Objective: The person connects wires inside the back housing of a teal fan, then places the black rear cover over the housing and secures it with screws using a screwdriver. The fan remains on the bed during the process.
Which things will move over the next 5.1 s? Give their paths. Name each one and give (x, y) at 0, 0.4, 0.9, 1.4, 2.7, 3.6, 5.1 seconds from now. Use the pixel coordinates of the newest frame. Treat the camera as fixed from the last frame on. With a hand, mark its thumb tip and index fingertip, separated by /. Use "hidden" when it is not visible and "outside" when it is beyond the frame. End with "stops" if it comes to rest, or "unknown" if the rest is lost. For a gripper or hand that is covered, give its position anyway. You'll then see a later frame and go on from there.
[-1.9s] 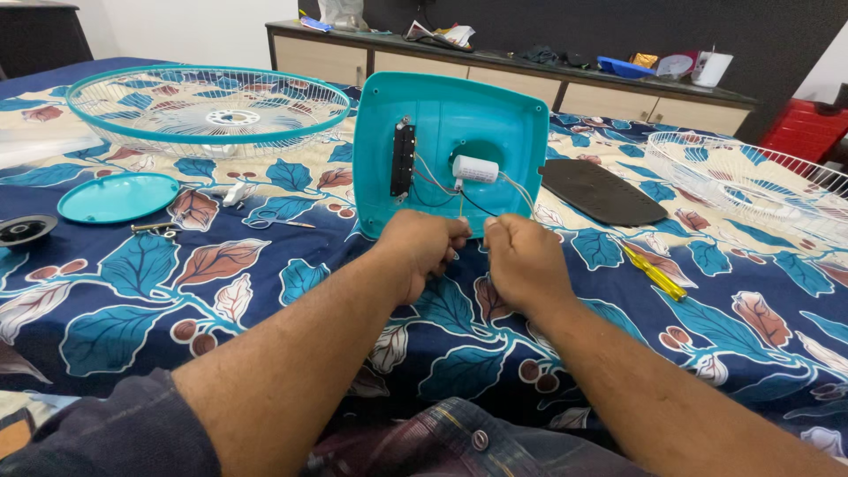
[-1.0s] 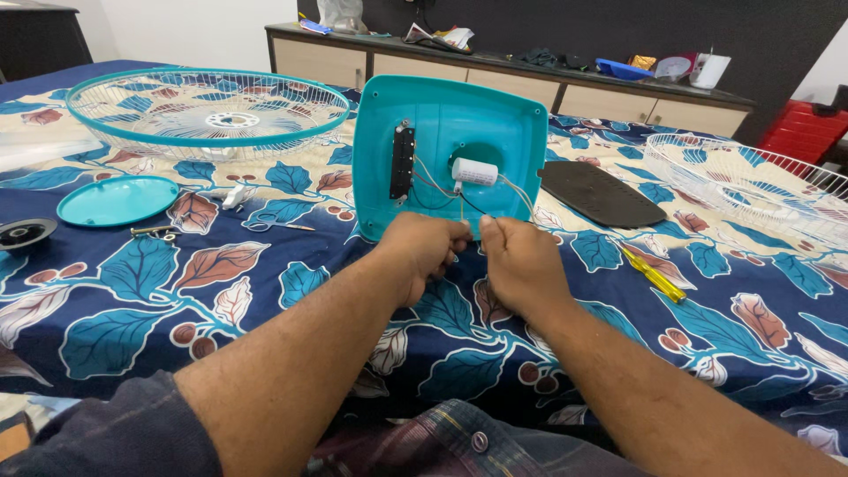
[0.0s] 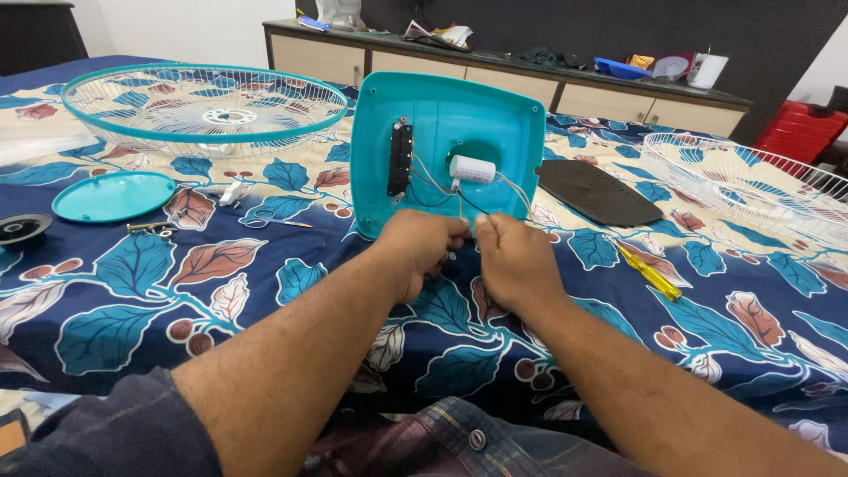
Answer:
thin fan wires: (461, 211) (462, 211) (462, 211) (463, 212) (436, 172) (425, 170) (430, 176)
left hand: (469, 225)/(460, 240) (466, 228)/(461, 242) (469, 225)/(459, 241) (468, 227)/(459, 242) (446, 185)/(436, 196) (409, 163)/(379, 119) (411, 130)/(408, 166)
right hand: (478, 216)/(486, 238) (471, 235)/(473, 225) (473, 225)/(480, 240) (474, 230)/(480, 233) (455, 188)/(452, 163) (425, 163)/(428, 156) (434, 165)/(438, 159)

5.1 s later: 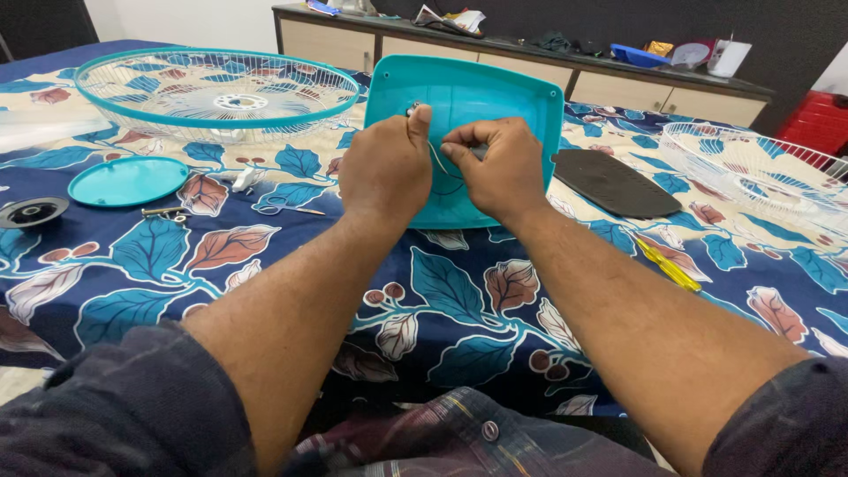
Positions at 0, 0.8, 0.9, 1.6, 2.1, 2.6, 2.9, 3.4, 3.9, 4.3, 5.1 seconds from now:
thin fan wires: (440, 159) (443, 153) (443, 152) (439, 162) (440, 159) (440, 161) (439, 165) (466, 196) (476, 201) stops
left hand: (422, 111)/(417, 149) (437, 133)/(426, 147) (437, 127)/(425, 144) (415, 129)/(397, 130) (420, 159)/(407, 132) (438, 163)/(432, 157) (436, 164)/(431, 160) (454, 196)/(460, 184) (484, 207)/(483, 219) stops
right hand: (445, 147)/(449, 141) (441, 157)/(443, 145) (442, 160)/(445, 152) (445, 140)/(449, 135) (445, 149)/(448, 147) (445, 166)/(450, 161) (447, 170)/(452, 153) (478, 200)/(469, 210) (487, 231)/(486, 246) (488, 241)/(482, 217) (504, 205)/(513, 236)

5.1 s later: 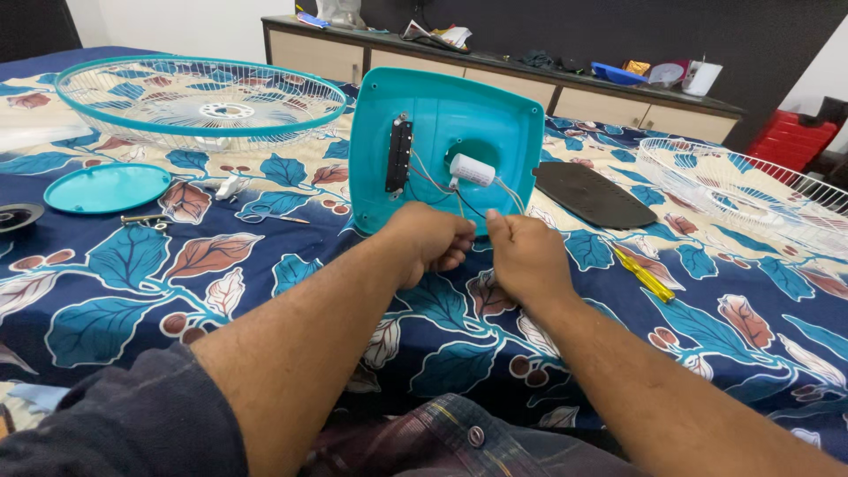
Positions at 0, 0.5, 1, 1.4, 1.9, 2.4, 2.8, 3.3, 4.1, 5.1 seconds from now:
small blue-handled scissors: (265, 216) (265, 216) (265, 216) (265, 216) (265, 216) (265, 216) (265, 216) (265, 216) (262, 213) (473, 229)
left hand: (472, 223)/(469, 237) (470, 222)/(468, 234) (476, 224)/(473, 238) (481, 224)/(476, 241) (473, 221)/(470, 237) (482, 224)/(475, 243) (479, 224)/(471, 240) (479, 225)/(472, 243) (246, 215)/(258, 204) (452, 235)/(436, 236)
right hand: (491, 218)/(500, 248) (473, 241)/(477, 226) (484, 223)/(491, 234) (497, 201)/(508, 245) (481, 232)/(486, 223) (491, 215)/(498, 236) (500, 232)/(497, 216) (487, 218)/(494, 235) (512, 202)/(514, 248) (473, 225)/(462, 228)

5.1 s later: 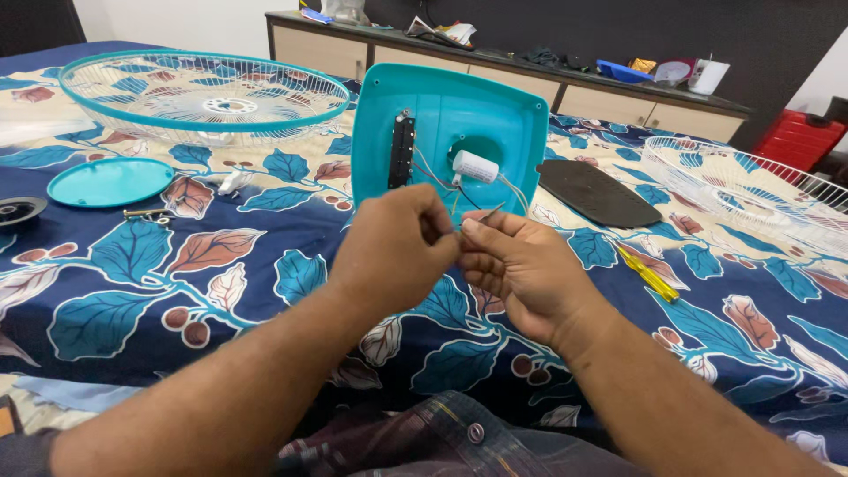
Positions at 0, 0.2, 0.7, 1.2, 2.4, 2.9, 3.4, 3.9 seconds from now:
small blue-handled scissors: (474, 225) (480, 230) (496, 234) (506, 236) (483, 243) (493, 242) (569, 268) hidden
left hand: (453, 232)/(438, 232) (474, 245)/(460, 246) (422, 197)/(425, 207) (464, 205)/(467, 212) (487, 207)/(481, 212) stops
right hand: (475, 221)/(463, 225) (486, 238)/(470, 231) (494, 241)/(484, 235) (510, 233)/(491, 239) (472, 244)/(466, 270) (481, 243)/(476, 262) (581, 276)/(573, 265) (490, 219)/(492, 212)

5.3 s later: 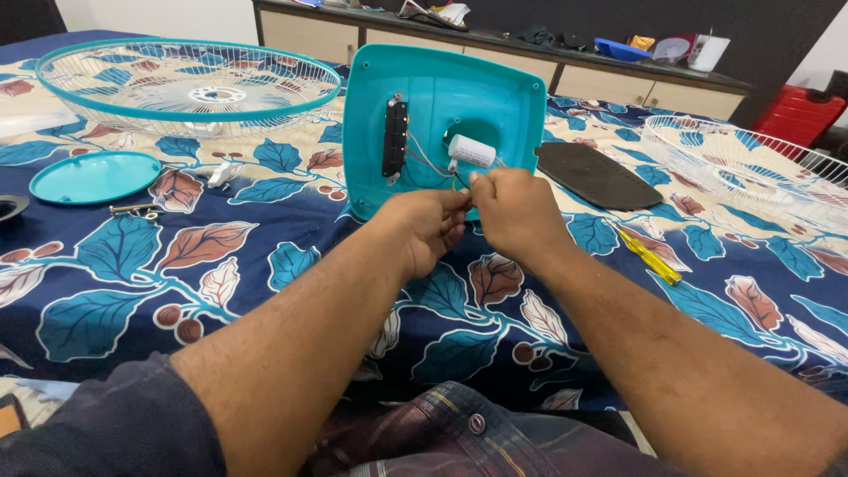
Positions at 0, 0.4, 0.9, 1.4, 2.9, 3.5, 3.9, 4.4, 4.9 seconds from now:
thin fan wires: (460, 184) (447, 172) (431, 166) (411, 157) (420, 152) (412, 163) (415, 168) stops
left hand: (467, 190)/(469, 199) (440, 172)/(443, 181) (425, 162)/(427, 172) (390, 174)/(350, 149) (414, 133)/(409, 141) (393, 145)/(391, 152) (416, 169)/(411, 174) (411, 171)/(411, 171) (397, 168)/(418, 191)
right hand: (474, 172)/(487, 200) (465, 193)/(452, 153) (443, 160)/(444, 151) (421, 140)/(415, 130) (422, 151)/(430, 145) (420, 174)/(423, 168) (419, 178)/(425, 172) (422, 180)/(426, 177) (425, 181)/(423, 180)

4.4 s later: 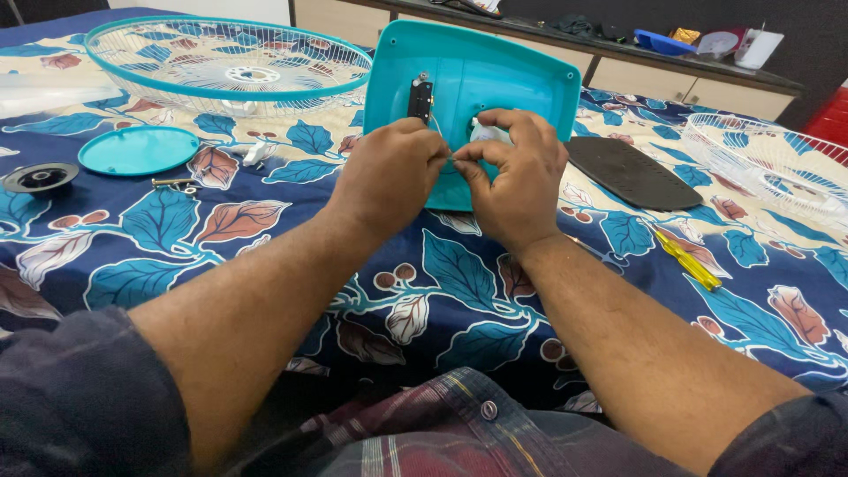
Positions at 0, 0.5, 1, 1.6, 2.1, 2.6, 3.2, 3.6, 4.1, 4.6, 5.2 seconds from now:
left hand: (445, 154)/(444, 154) (429, 153)/(449, 177) (440, 168)/(437, 165) (442, 159)/(449, 170) (438, 159)/(435, 162) (430, 171)/(427, 173) (454, 173)/(444, 186) (433, 168)/(423, 166) (458, 169)/(445, 187) (437, 186)/(426, 181) (452, 176)/(442, 187)

